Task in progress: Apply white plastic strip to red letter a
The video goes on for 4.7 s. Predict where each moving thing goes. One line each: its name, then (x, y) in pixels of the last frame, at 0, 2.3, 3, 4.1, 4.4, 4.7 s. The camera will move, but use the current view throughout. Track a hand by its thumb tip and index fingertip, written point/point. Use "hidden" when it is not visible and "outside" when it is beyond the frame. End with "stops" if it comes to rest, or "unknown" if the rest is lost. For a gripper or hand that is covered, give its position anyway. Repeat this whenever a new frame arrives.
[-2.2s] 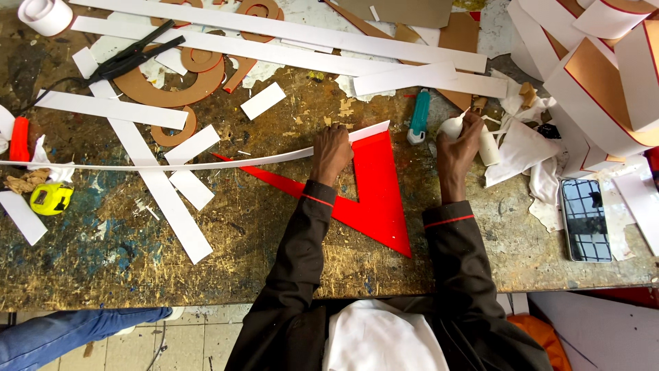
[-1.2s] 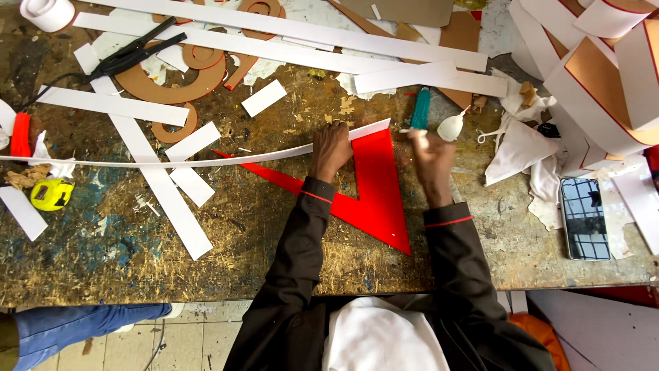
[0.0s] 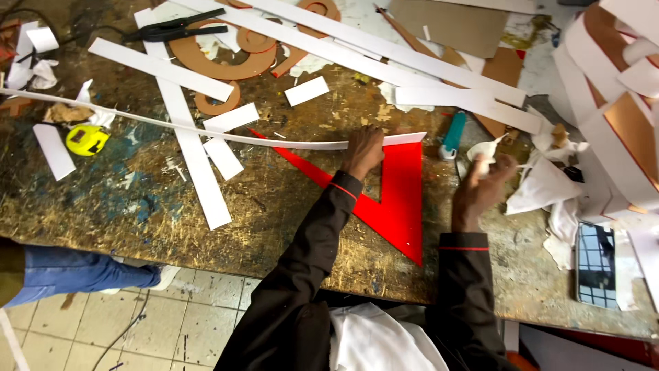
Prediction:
long white plastic strip: (211, 134) (201, 110) (206, 117) (225, 149) (225, 153) (235, 160)
black corded heating tongs: (167, 30) (238, 69) (335, 8) (441, 89) (416, 91) (401, 87)
cylindrical white glue bottle: (484, 167) hidden (499, 167) stops
left hand: (377, 148)/(377, 139) (246, 83)/(240, 72) (265, 111)/(272, 100) (367, 160)/(364, 153) (371, 153)/(371, 148) (371, 160)/(373, 155)
right hand: (473, 150)/(496, 150) (270, 77)/(276, 63) (340, 16)/outside (435, 74)/(430, 79) (407, 89)/(412, 90) (409, 93)/(412, 89)

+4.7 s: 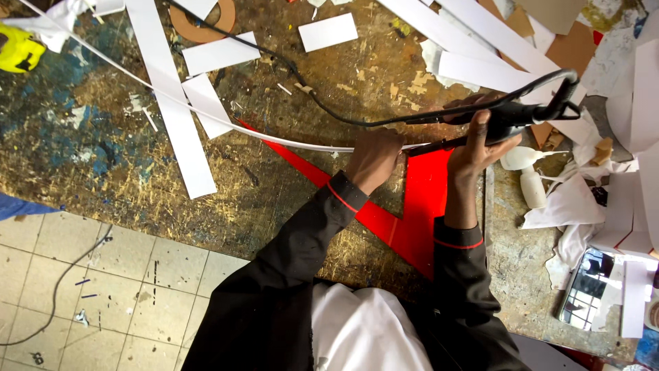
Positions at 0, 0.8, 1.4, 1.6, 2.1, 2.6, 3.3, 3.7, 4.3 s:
long white plastic strip: (227, 124) (241, 128) (242, 127) (241, 128) (240, 127) (237, 126) (232, 123) (227, 121) (235, 127)
black corded heating tongs: (496, 118) (476, 110) (478, 114) (478, 117) (476, 118) (477, 116) (518, 80) (539, 55) (494, 138)
left hand: (394, 151)/(398, 147) (390, 142)/(399, 148) (392, 144)/(401, 147) (398, 146)/(400, 151) (397, 146)/(401, 150) (395, 148)/(402, 146) (406, 143)/(400, 152) (400, 147)/(410, 135) (393, 142)/(393, 148)
right hand: (490, 112)/(492, 103) (459, 110)/(463, 82) (462, 111)/(469, 84) (461, 114)/(470, 86) (455, 113)/(478, 84) (461, 110)/(483, 81) (461, 87)/(521, 64) (515, 41)/(534, 34) (486, 120)/(490, 114)

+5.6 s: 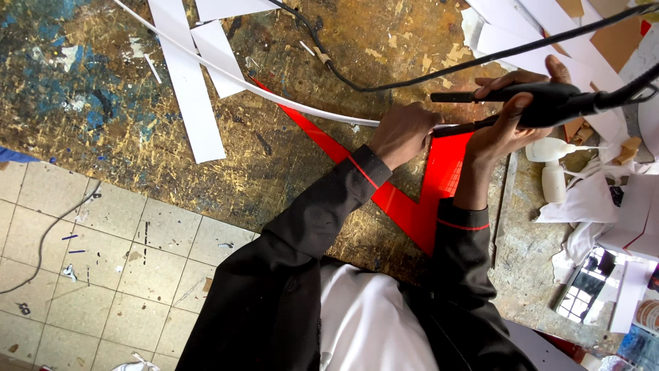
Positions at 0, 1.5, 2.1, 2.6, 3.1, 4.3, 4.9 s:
left hand: (422, 127)/(429, 127) (425, 128)/(429, 130) (423, 128)/(430, 128) (428, 130)/(427, 135) (435, 129)/(429, 136) (435, 126)/(435, 132) (454, 132)/(437, 139)
right hand: (523, 98)/(545, 64) (522, 95)/(542, 63) (519, 97)/(537, 63) (510, 101)/(548, 62) (519, 100)/(556, 62) (515, 94)/(544, 58) (522, 90)/(528, 83)

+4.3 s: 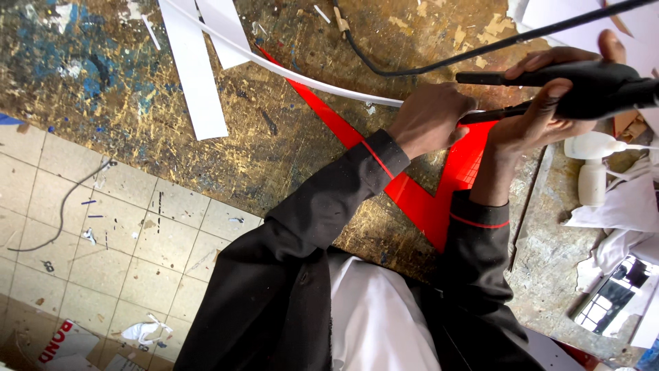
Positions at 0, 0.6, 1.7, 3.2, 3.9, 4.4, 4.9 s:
long white plastic strip: (268, 65) (250, 54) (250, 56) (257, 62) (257, 60) (257, 58) (267, 66)
black corded heating tongs: (577, 91) (569, 82) (576, 82) (573, 86) (569, 88) outside outside
left hand: (459, 112)/(458, 119) (480, 121)/(460, 127) (455, 113)/(465, 116) (454, 110)/(457, 120) (450, 112)/(460, 116) (455, 108)/(455, 118) (457, 121)/(470, 117)
right hand: (565, 81)/(609, 35) (576, 77)/(583, 68) (569, 83)/(581, 72) (564, 81)/(566, 75) (554, 80)/(559, 70) outside unknown

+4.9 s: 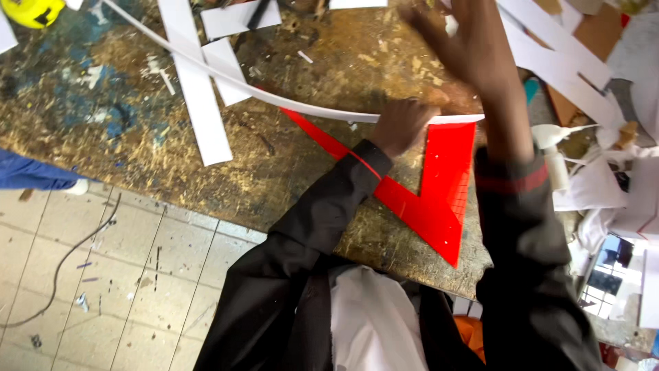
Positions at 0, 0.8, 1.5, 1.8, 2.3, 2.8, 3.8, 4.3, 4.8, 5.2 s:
red letter A cutout: (443, 196) (423, 210) (416, 216) (420, 224) (434, 223) (438, 228) (430, 219) stops
long white plastic strip: (263, 96) (294, 92) (293, 112) (289, 119) (296, 133) (285, 135) (313, 141) (315, 146) (326, 145) (330, 144)
left hand: (425, 124)/(435, 120) (425, 143)/(434, 137) (430, 173)/(438, 163) (430, 186)/(439, 179) (446, 188)/(447, 185) (442, 193)/(446, 183) (442, 192)/(442, 187) (428, 179)/(432, 180) (431, 183)/(431, 183) (434, 181)/(428, 184)

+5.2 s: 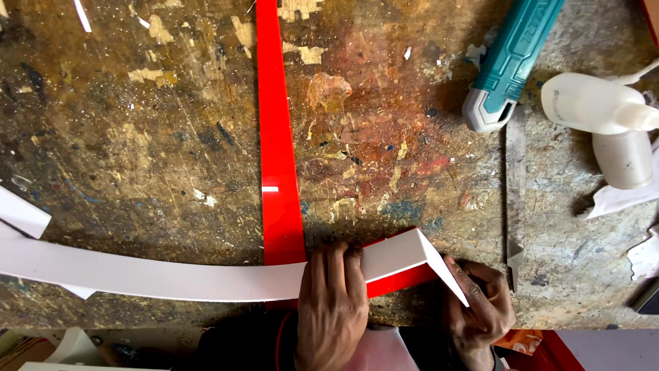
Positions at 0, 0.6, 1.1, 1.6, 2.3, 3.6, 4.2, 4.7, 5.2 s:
long white plastic strip: (170, 280) (136, 322) (111, 355) outside outside (51, 283) (70, 284) (118, 263) (133, 290)
left hand: (360, 254)/(355, 254) (374, 267)/(365, 264) (369, 227)/(374, 221) (360, 243)/(372, 224) (449, 362)/(459, 338) (337, 238)/(309, 209) (340, 297)/(297, 261) (319, 202)/(310, 190) (330, 226)/(315, 213)
right hand: (448, 268)/(454, 261) (455, 272)/(455, 265) (456, 290)/(458, 280) (466, 301)/(467, 293) (467, 293)/(466, 285) (463, 280)/(495, 263) (365, 309)/(378, 275) (352, 305)/(379, 265) (349, 301)/(382, 269)

